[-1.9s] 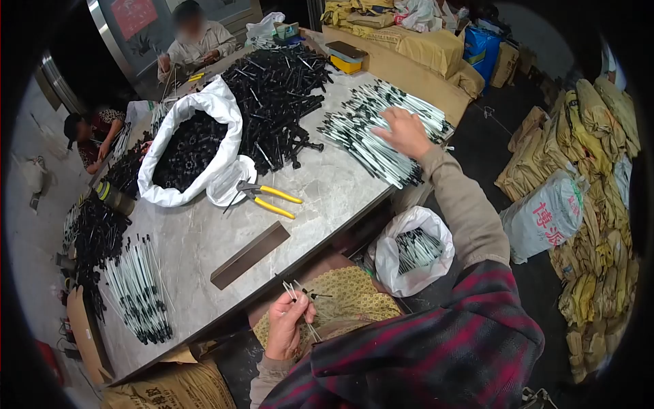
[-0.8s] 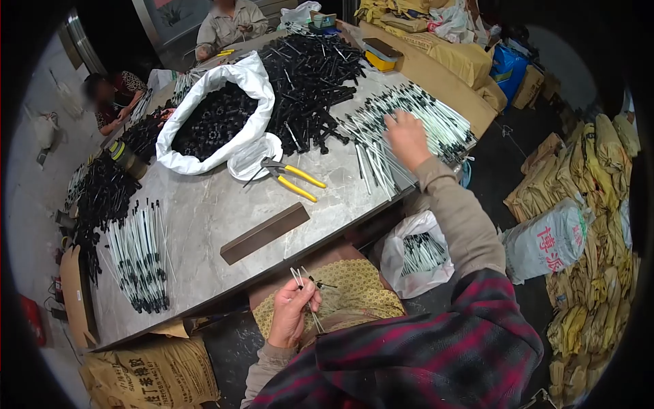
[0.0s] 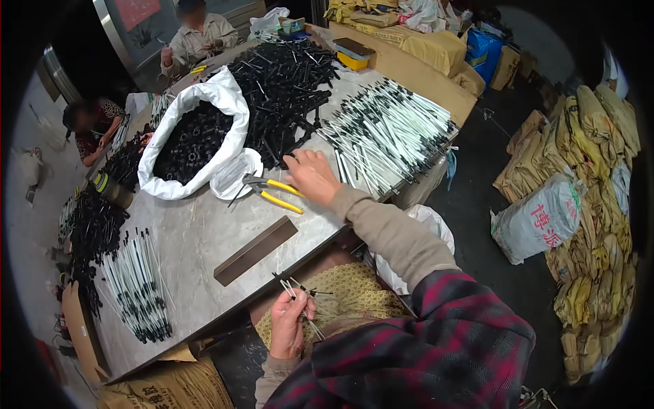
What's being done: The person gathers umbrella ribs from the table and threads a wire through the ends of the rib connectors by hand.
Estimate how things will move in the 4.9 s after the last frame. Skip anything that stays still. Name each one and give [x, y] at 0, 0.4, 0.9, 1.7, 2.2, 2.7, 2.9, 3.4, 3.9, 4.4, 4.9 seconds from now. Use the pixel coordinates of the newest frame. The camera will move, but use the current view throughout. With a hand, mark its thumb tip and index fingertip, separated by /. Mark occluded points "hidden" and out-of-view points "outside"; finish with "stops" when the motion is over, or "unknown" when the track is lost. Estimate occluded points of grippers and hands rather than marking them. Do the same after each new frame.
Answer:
white umbrella rib with black joints: hidden hidden hidden hidden hidden hidden hidden hidden [354, 162] [343, 151] [353, 132]
right hand: [288, 179]/[291, 161] [362, 167]/[359, 159] [333, 149]/[338, 148] [259, 136]/[258, 134] [392, 396]/[382, 390] [442, 394]/[419, 400] [471, 226]/[449, 238] [353, 170]/[365, 160] [356, 160]/[368, 156] [349, 161]/[357, 157] [347, 141]/[363, 139]

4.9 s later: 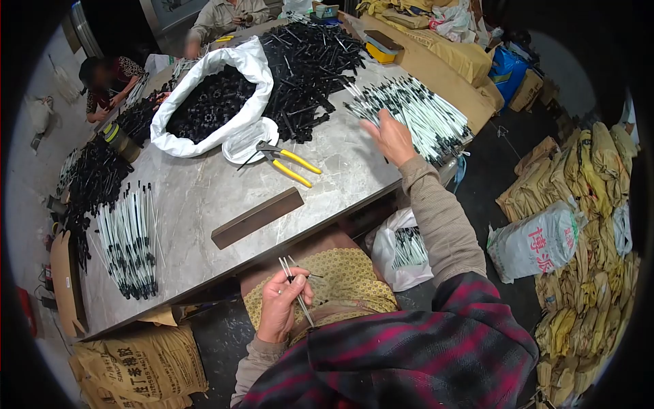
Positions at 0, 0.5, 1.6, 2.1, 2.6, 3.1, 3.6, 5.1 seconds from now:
bundle of white umbrella ribs: [294, 285] [283, 279] [276, 274] [266, 269] [268, 271] [272, 274] stops
white umbrella rib with black joints: [374, 117] [427, 55] [389, 161] [293, 259] [296, 263] [291, 269] hidden hidden
left hand: [301, 277]/[307, 273] [290, 273]/[294, 268] [301, 292]/[280, 262] [289, 268]/[267, 251] [280, 264]/[267, 251] [277, 268]/[269, 255] [283, 284]/[273, 259] [264, 265]/[268, 264]
right hand: [367, 124]/[383, 125] [419, 66]/[422, 76] [407, 147]/[373, 149] [302, 266]/[302, 275] [303, 266]/[297, 267] [298, 273]/[288, 266] [296, 277]/[286, 267] [369, 144]/[378, 143]

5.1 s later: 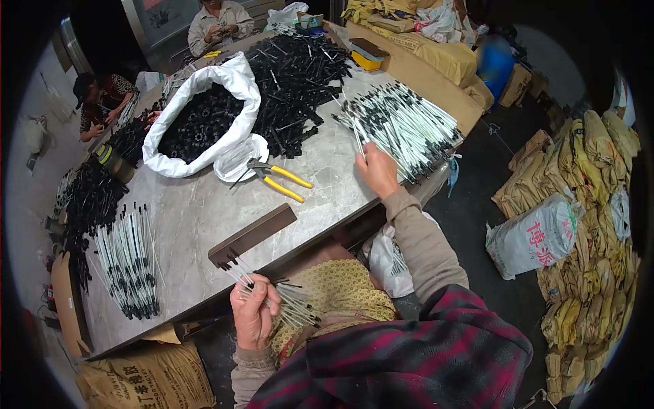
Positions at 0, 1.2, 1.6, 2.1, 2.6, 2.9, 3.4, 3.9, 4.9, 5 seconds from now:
bundle of white umbrella ribs: [268, 294] [245, 283] [239, 281] [237, 283] [265, 288] [261, 293] stops
white umbrella rib with black joints: [359, 138] [280, 269] [266, 267] [262, 276] hidden hidden hidden hidden hidden hidden
white umbrella rib with black joints: hidden hidden hidden hidden hidden hidden hidden hidden [397, 118] [427, 114]
left hand: [260, 282]/[264, 282] [238, 274]/[235, 262] [247, 271]/[232, 263] [246, 272]/[228, 264] [257, 276]/[263, 278] [249, 280]/[255, 287] [251, 281]/[253, 285] [254, 284]/[254, 287] [259, 282]/[260, 281] [259, 283]/[258, 281]
right hand: [359, 155]/[367, 154] [321, 286]/[321, 287] [321, 285]/[316, 289] [315, 290]/[309, 288] [313, 295]/[318, 292] [352, 193]/[360, 192] [364, 154]/[372, 149] [369, 147]/[370, 145] [393, 118]/[401, 121] [431, 117]/[429, 118]

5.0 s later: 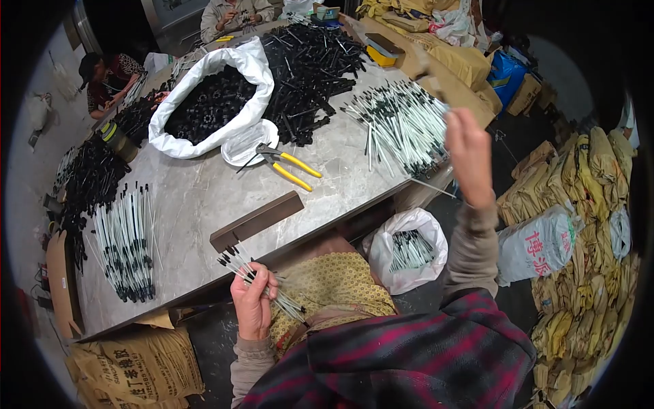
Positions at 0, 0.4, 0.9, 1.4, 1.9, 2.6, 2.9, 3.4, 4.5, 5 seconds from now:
bundle of white umbrella ribs: [262, 283] [272, 281] [279, 278] [274, 272] [280, 275] [280, 276] [278, 275] [278, 274] [276, 284] [276, 282]
white umbrella rib with black joints: [446, 112] [500, 144] [379, 184] [296, 263] hidden hidden hidden hidden hidden hidden
left hand: [263, 271]/[262, 268] [288, 276]/[274, 261] [305, 286]/[284, 259] [288, 268]/[270, 256] [269, 267]/[274, 270] [271, 268]/[270, 268] [271, 269]/[270, 268] [273, 268]/[270, 266] [271, 272]/[269, 273] [271, 273]/[269, 272]
right hand: [450, 116]/[447, 117] [515, 147]/[501, 137] [399, 157]/[382, 163] [314, 272]/[310, 271] [320, 236]/[325, 227] [403, 150]/[402, 149] [387, 129]/[393, 132] [397, 123]/[398, 125] [370, 175]/[377, 169] [376, 191]/[384, 199]

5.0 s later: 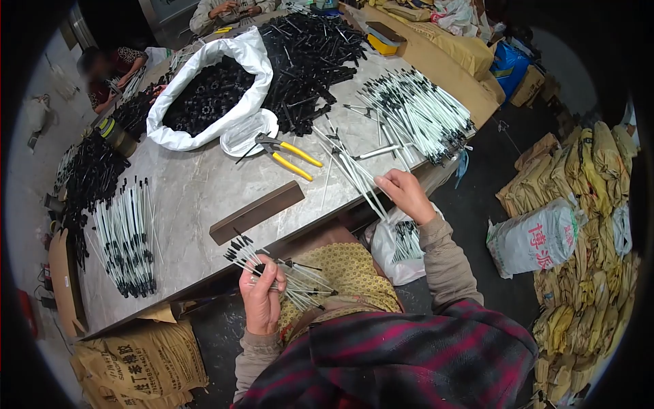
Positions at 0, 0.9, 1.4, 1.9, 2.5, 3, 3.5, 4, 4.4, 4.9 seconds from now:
bundle of white umbrella ribs: [276, 274] [267, 271] [226, 267] [228, 267] [229, 267] [240, 270] [255, 280] [251, 270] [247, 263] [247, 264]
white umbrella rib with black joints: [356, 172] [348, 177] [258, 248] [260, 258] [260, 257] [268, 264] hidden hidden hidden hidden
white umbrella rib with black joints: [360, 179] [360, 179] [360, 179] [360, 179] [360, 179] [360, 179] [360, 179] [354, 180] [335, 199] [292, 244]
left hand: [271, 265]/[269, 264] [267, 263]/[263, 257] [247, 267]/[224, 249] [247, 264]/[225, 250] [245, 264]/[224, 249] [244, 277]/[236, 257] [222, 272]/[258, 259] [259, 266]/[259, 240] [260, 263]/[250, 243] [261, 263]/[249, 241]
right hand: [378, 181]/[387, 188] [364, 216]/[364, 210] [322, 269]/[322, 266] [316, 280]/[314, 278] [312, 285]/[310, 284] [310, 282]/[308, 284] [321, 274]/[318, 271] [358, 208]/[357, 213] [352, 232]/[346, 240] [324, 274]/[323, 277]

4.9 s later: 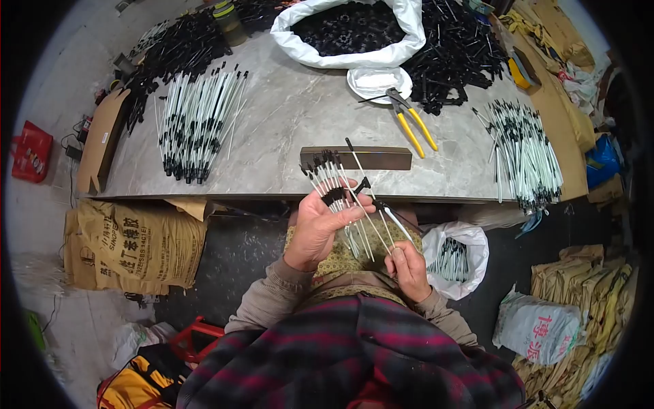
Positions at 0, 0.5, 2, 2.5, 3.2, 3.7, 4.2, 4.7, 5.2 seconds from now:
bundle of white umbrella ribs: [338, 204] [344, 203] [368, 236] [366, 234] [363, 234] [363, 234] [362, 235] [350, 237] [353, 231]
left hand: [356, 210]/[352, 183] [356, 205]/[359, 179] [377, 234]/[389, 220] [375, 235]/[389, 223] [373, 235]/[388, 220] [373, 235]/[387, 221] [373, 237]/[388, 220] [365, 233]/[380, 228] [364, 227]/[375, 220]
right hand: [394, 251]/[390, 253] [394, 248]/[388, 249] [508, 182]/[514, 178] [390, 216]/[391, 178] [378, 216]/[378, 185] [377, 216]/[376, 186] [367, 219]/[371, 187] [389, 211]/[383, 186] [371, 205]/[354, 205]

